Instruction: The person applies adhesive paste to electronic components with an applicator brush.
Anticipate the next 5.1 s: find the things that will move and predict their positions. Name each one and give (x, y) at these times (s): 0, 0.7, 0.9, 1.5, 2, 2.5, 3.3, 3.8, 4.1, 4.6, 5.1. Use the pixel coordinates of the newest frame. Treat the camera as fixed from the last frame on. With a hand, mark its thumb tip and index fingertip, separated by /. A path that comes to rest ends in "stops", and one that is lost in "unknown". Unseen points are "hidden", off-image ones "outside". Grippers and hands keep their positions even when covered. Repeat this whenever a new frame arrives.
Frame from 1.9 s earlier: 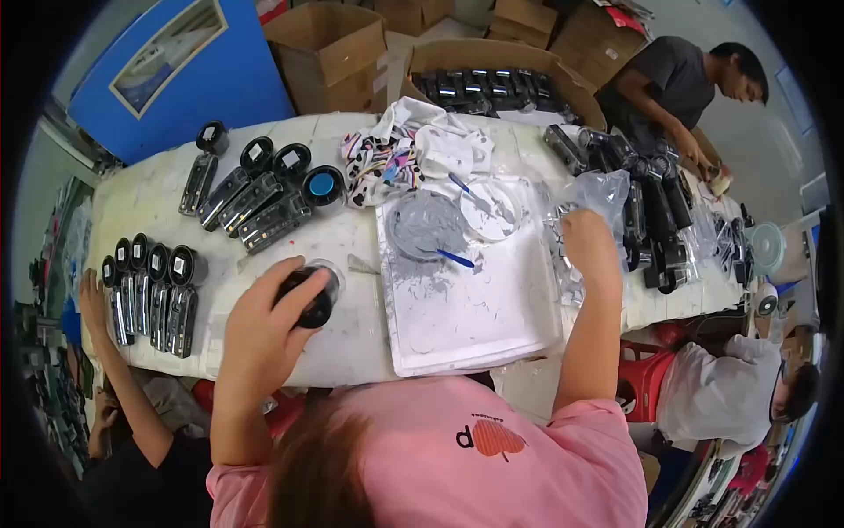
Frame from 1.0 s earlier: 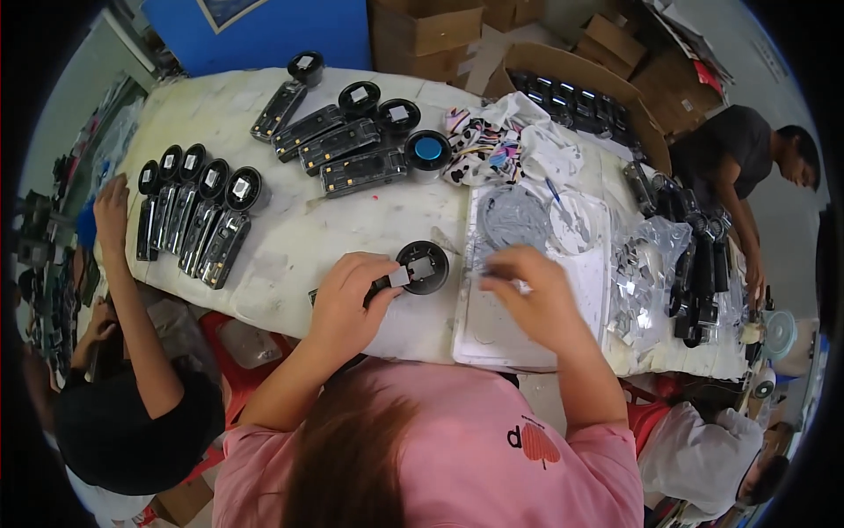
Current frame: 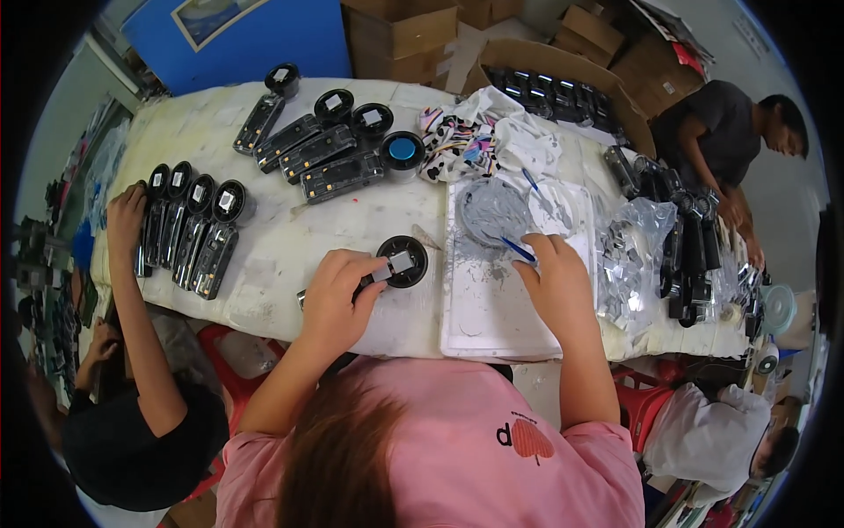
black handheld fan body: (365, 279) (365, 279) (362, 282) (362, 284) (362, 283) (367, 280) (296, 266) (242, 254) stops
black handheld fan body: (620, 170) (620, 170) (620, 170) (620, 170) (620, 170) (620, 170) (620, 170) (622, 173) (618, 159) (427, 290) (358, 283)
blue-handled applicator brush: (517, 248) (533, 248) (520, 263) (430, 282) (492, 262) (435, 273) (512, 234) (515, 241) stops
left hand: (380, 286)/(381, 263) (375, 287)/(378, 273) (374, 288)/(373, 269) (387, 289)/(365, 271) (402, 279)/(409, 268) (379, 297)/(379, 269) (306, 278)/(285, 240) (252, 255)/(229, 230) (302, 269)/(296, 250) (398, 238)/(442, 238) (387, 302)/(397, 259)
right hand: (525, 264)/(528, 247) (551, 257)/(549, 252) (538, 270)/(537, 273) (461, 303)/(451, 292) (506, 283)/(507, 265) (461, 299)/(453, 284) (521, 262)/(521, 250) (618, 184)/(630, 159) (607, 161)/(618, 143) (486, 315)/(471, 299) (598, 239)/(601, 233)

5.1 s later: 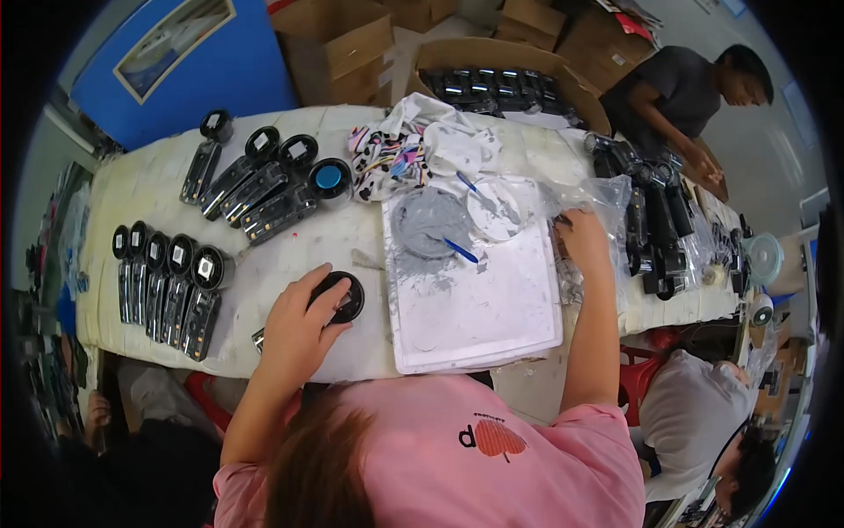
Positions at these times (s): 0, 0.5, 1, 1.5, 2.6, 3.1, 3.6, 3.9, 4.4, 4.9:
black handheld fan body: (311, 313) (315, 318) (313, 319) (320, 312) (324, 310) (323, 311) (326, 308) (332, 308) stops
blue-handled applicator brush: (458, 248) (458, 248) (458, 248) (463, 248) (373, 312) (470, 269) (466, 278) (400, 307) (416, 289) (422, 293)
small square metal plate: hidden (525, 229) (344, 296) (351, 290) (351, 290) hidden hidden hidden hidden hidden
left hand: (343, 326)/(344, 284) (328, 324)/(323, 303) (334, 322)/(322, 303) (338, 315)/(329, 299) (340, 316)/(322, 295) (368, 302)/(370, 291) (352, 331)/(344, 294) (344, 334)/(325, 293) stops
right hand: (559, 226)/(562, 219) (539, 238)/(529, 228) (361, 304)/(352, 296) (476, 268)/(481, 251) (400, 333)/(390, 324) (483, 285)/(482, 273) (483, 294)/(480, 286) (433, 325)/(423, 315) (446, 312)/(434, 305) (446, 311)/(440, 307)

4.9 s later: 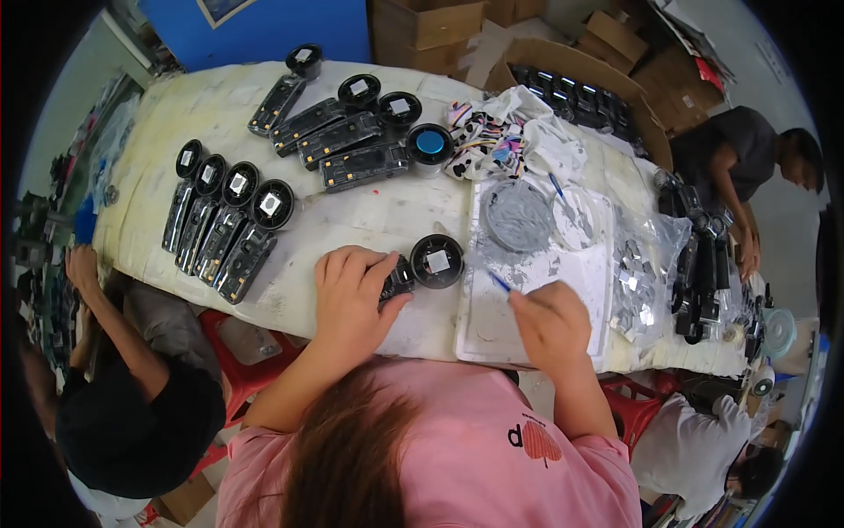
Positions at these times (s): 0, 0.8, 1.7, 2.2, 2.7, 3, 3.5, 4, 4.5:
black handheld fan body: (397, 276) (296, 250) (291, 260) stops
black handheld fan body: hidden (680, 264) (424, 310) (373, 282) (385, 289) stops
blue-handled applicator brush: (500, 281) (531, 249) (531, 249) (531, 249) (531, 249) (531, 249) (533, 252) (543, 259) (449, 289)
small square metal plate: hidden hidden hidden hidden (446, 279) (424, 276) (433, 272) stops
left hand: (399, 299)/(395, 258) (325, 273)/(317, 261) (411, 236)/(424, 207) (415, 306)/(451, 276) (405, 299)/(407, 285) (400, 299)/(404, 285) (406, 296)/(410, 276) (400, 299)/(408, 285) (406, 296)/(389, 276)
right hand: (512, 303)/(511, 298) (671, 266)/(693, 256) (501, 314)/(509, 292) (621, 261)/(621, 264) (460, 286)/(453, 274) (437, 284)/(428, 272) (535, 268)/(544, 252) (556, 278)/(550, 267) (470, 312)/(464, 294)

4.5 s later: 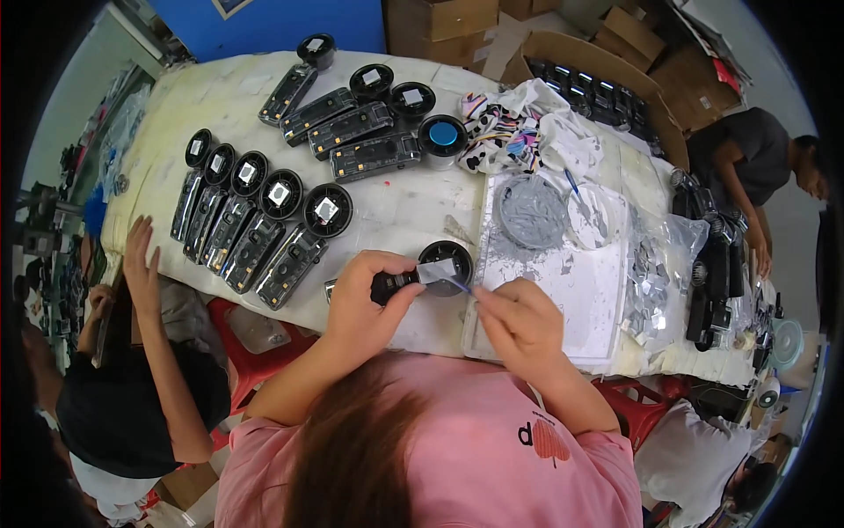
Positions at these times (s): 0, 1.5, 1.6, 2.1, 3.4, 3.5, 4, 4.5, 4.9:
black handheld fan body: (397, 281) (399, 282) (398, 282) (399, 282) (402, 279) (403, 277) (401, 277) (411, 268) (409, 272)
blue-handled applicator brush: (460, 286) (509, 280) (498, 282) (541, 275) (558, 252) (558, 252) (558, 252) (563, 248) (559, 278)
left hand: (417, 290)/(400, 270) (409, 291)/(407, 264) (411, 291)/(406, 263) (418, 287)/(403, 257) (433, 285)/(447, 252) (433, 284)/(447, 251) (429, 307)/(436, 268) (433, 287)/(434, 253) (434, 288)/(438, 255)
right hand: (480, 310)/(475, 292) (528, 293)/(526, 279) (516, 300)/(513, 284) (540, 291)/(537, 276) (472, 296)/(471, 266) (468, 292)/(466, 263) (468, 287)/(464, 266) (566, 267)/(575, 258) (564, 299)/(567, 290)

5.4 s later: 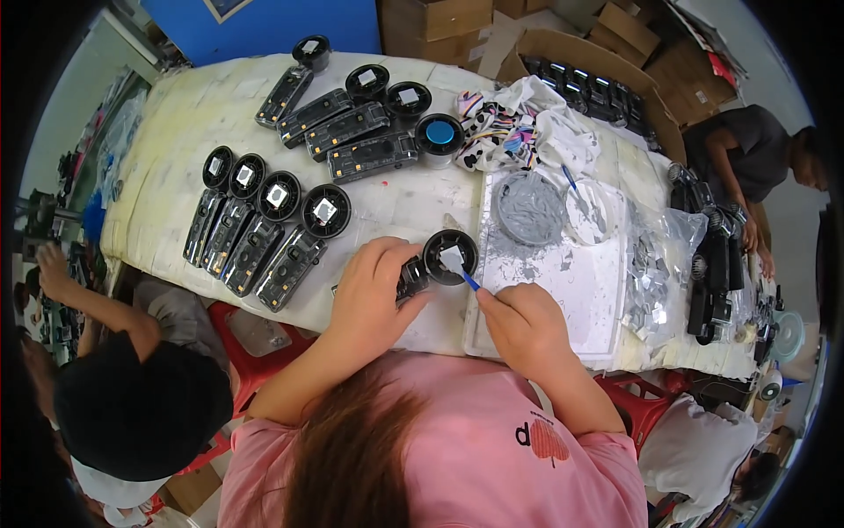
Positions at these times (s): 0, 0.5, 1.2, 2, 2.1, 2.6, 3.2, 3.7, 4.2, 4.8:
black handheld fan body: (259, 238) (259, 238) (254, 223) (172, 189) (160, 189) (172, 193) stops
black handheld fan body: (299, 251) (299, 251) (295, 233) (206, 168) (194, 169) stops
black handheld fan body: (411, 275) (366, 277) (330, 266) (215, 195) (204, 195) (210, 203) stops
black handheld fan body: hidden hidden (712, 243) (732, 222) (702, 210) (479, 263) (389, 271) (394, 276) (392, 274) (400, 271)
black handheld fan body: (229, 218) (229, 218) (226, 209) (165, 168) (152, 176) (161, 172) stops
black handheld fan body: (204, 207) (204, 207) (203, 199) (139, 183) (127, 190) (144, 180) (144, 180) (144, 180) hidden hidden
blue-handled applicator brush: (470, 280) (555, 238) stops
small square metal plate: hidden hidden hidden hidden hidden hidden hidden (637, 238) (430, 257) (443, 257)
left hand: (423, 295)/(416, 248) (374, 291)/(358, 249) (344, 278)/(287, 221) (238, 193)/(185, 169) (231, 179)/(180, 158) (449, 229)/(455, 181) (415, 289)/(400, 254) (413, 284)/(411, 271) (413, 287)/(408, 281) (418, 280)/(412, 272)
right hand: (493, 310)/(484, 295) (560, 253)/(563, 237) (706, 256)/(721, 247) (719, 235)/(742, 224) (698, 240)/(703, 216) (503, 310)/(500, 258) (633, 246)/(633, 241) (634, 250)/(632, 235) (446, 273)/(433, 259) (564, 252)/(566, 244)

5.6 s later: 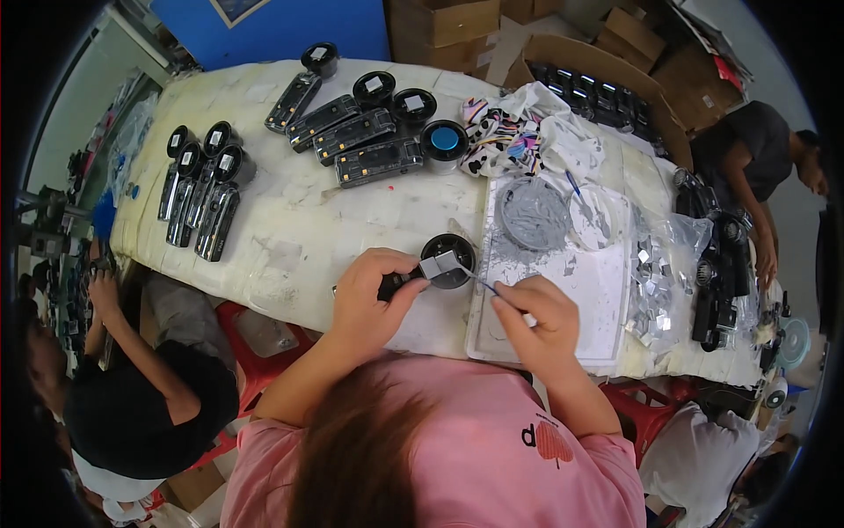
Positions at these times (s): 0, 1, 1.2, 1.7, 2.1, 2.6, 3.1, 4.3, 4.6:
black handheld fan body: (400, 280) (404, 278) (410, 276) (406, 277) (318, 254) (236, 236) (259, 246) hidden hidden
black handheld fan body: hidden hidden hidden hidden hidden (725, 287) (663, 243) (382, 271) (373, 254)
blue-handled applicator brush: (484, 284) (552, 270) (545, 276) (480, 288) (551, 247) stops
left hand: (421, 285)/(406, 269) (440, 284)/(450, 268) (424, 299)/(431, 263) (413, 300)/(408, 255) (320, 271)/(304, 237) (242, 230)/(218, 207) (381, 282)/(380, 246) (385, 273)/(400, 251) (373, 249)/(387, 229)
right hand: (497, 306)/(495, 290) (560, 287)/(561, 276) (550, 295)/(550, 283) (506, 308)/(497, 298) (565, 261)/(572, 242) (714, 305)/(734, 305) (667, 290)/(677, 275) (625, 254)/(628, 252) (610, 239)/(615, 232)

